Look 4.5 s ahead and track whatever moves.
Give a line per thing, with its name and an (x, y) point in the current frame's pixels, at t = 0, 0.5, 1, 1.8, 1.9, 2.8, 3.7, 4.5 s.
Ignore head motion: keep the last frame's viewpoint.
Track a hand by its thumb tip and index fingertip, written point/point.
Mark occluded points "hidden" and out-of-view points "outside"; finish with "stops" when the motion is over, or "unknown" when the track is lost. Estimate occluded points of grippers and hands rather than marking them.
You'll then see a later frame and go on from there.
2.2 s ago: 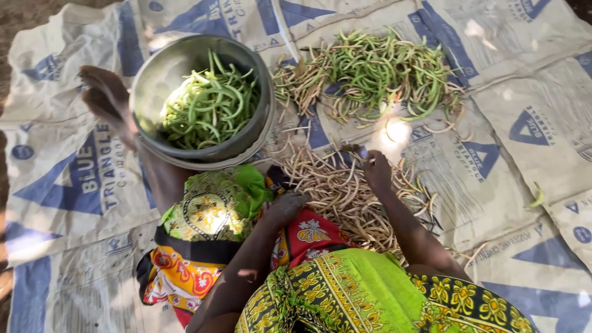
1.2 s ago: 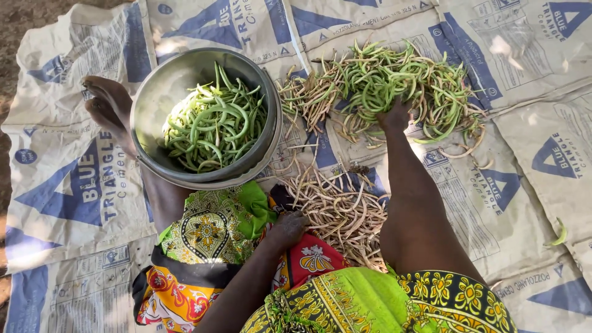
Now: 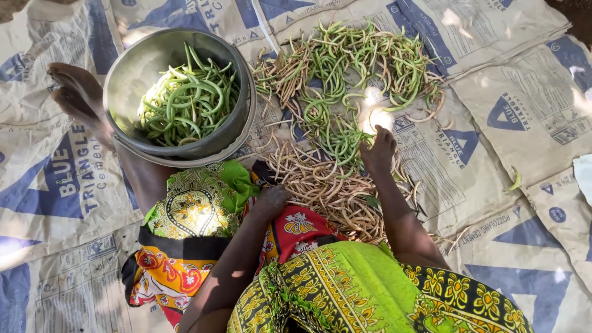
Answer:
bunch of green bean pods: hidden (364, 126) (297, 173) (294, 179) (293, 179) (267, 189) (260, 185) (263, 183)
left hand: (288, 201)/(288, 198) (303, 191)/(304, 184) (300, 172)/(307, 169) (297, 178)/(297, 167) (297, 178)/(298, 166) (279, 196)/(280, 191) (263, 180)/(268, 189) (267, 178)/(270, 191)
right hand: (361, 143)/(375, 126) (367, 134)/(374, 124) (306, 194)/(302, 183) (318, 184)/(314, 176) (317, 185)/(315, 176) (266, 163)/(266, 156) (321, 108)/(328, 102) (363, 122)/(370, 120)

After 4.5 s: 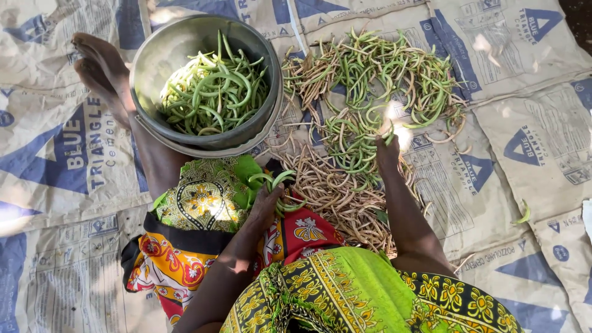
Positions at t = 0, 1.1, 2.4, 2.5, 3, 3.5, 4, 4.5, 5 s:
bunch of green bean pods: (276, 188) (274, 190) (282, 181) (294, 177) (289, 187) (298, 188) (286, 188) (290, 183) (264, 98)
left hand: (280, 183)/(281, 197) (278, 185)/(280, 199) (293, 180)/(296, 183) (297, 181)/(301, 178) (290, 178)/(287, 177) (311, 199)/(308, 197) (300, 190)/(297, 186) (302, 196)/(307, 199) (254, 174)/(262, 165)
right hand: (379, 138)/(386, 135) (345, 124)/(345, 119) (315, 170)/(322, 161) (303, 181)/(306, 175) (307, 172)/(302, 172) (310, 157)/(303, 159) (317, 162)/(310, 161) (290, 198)/(292, 178) (264, 94)/(263, 84)

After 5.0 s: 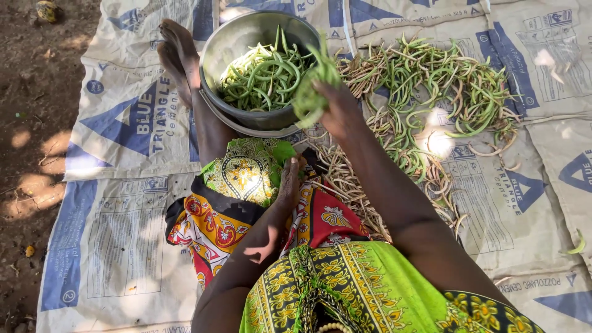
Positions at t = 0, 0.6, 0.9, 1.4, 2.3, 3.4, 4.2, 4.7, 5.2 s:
bunch of green bean pods: hidden hidden hidden hidden (417, 187) (365, 181) (348, 176) (328, 171) (330, 171)
left hand: (293, 159)/(300, 153) (326, 171)/(329, 169) (364, 179)/(369, 178) (350, 192)/(351, 189) (351, 189)/(350, 187) (357, 186)/(360, 177) (352, 183)/(350, 182) (329, 171)/(327, 170) (333, 170)/(333, 169)
right hand: (316, 81)/(316, 72) (362, 185)/(359, 180) (405, 184)/(400, 178) (396, 176)/(399, 169) (402, 192)/(403, 185) (373, 165)/(365, 170) (352, 181)/(349, 172) (397, 183)/(394, 171) (399, 173)/(401, 171)

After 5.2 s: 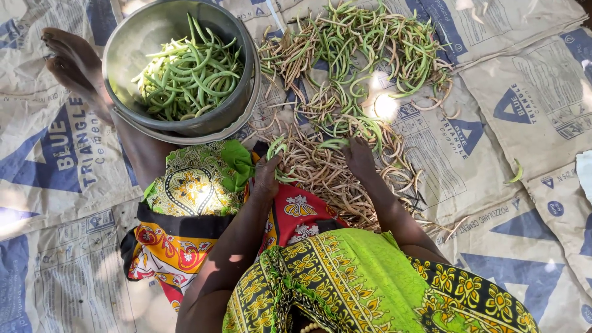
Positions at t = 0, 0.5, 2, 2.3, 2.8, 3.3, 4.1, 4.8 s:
left hand: (279, 156)/(280, 155) (284, 153)/(282, 151) (270, 155)/(273, 152) (270, 154)/(274, 153) (271, 155)/(275, 153) (270, 154)/(274, 152) (275, 156)/(276, 155) (294, 159)/(284, 155)
right hand: (344, 144)/(345, 140) (330, 140)/(335, 130) (324, 140)/(322, 132) (339, 130)/(339, 122) (354, 152)/(356, 144) (344, 131)/(351, 128) (321, 127)/(333, 120) (294, 137)/(286, 147)

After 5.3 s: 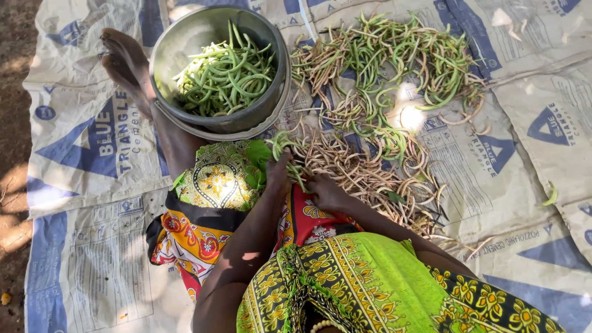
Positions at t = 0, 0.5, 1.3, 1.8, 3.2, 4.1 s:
small handful of green bean pods: hidden (385, 137) (421, 135) (391, 143) (383, 150) (417, 133)
left hand: (285, 150)/(287, 154) (282, 148)/(284, 159) (283, 149)/(284, 155) (285, 150)/(285, 155) (298, 149)/(298, 154) (297, 154)/(292, 154)
right hand: (315, 192)/(312, 191) (382, 146)/(385, 143) (420, 138)/(423, 135) (388, 147)/(393, 143) (390, 156)/(393, 151) (418, 135)/(416, 136)

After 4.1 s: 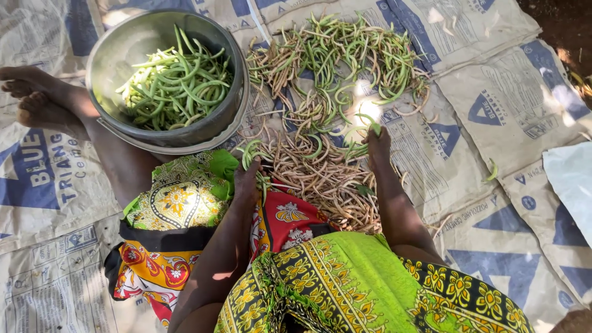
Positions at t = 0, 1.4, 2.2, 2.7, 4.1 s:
bunch of green bean pods: (253, 162) (249, 161) (253, 161) (263, 156) (256, 158)
small handful of green bean pods: (370, 127) (343, 151) (316, 138) (308, 136) hidden
left hand: (256, 158)/(252, 157) (254, 157)/(254, 159) (258, 157)/(258, 161) (270, 157)/(268, 156) (264, 160)/(258, 155)
right hand: (371, 129)/(370, 130) (344, 155)/(348, 146) (317, 142)/(324, 137) (303, 139)/(313, 128) (326, 146)/(327, 143)

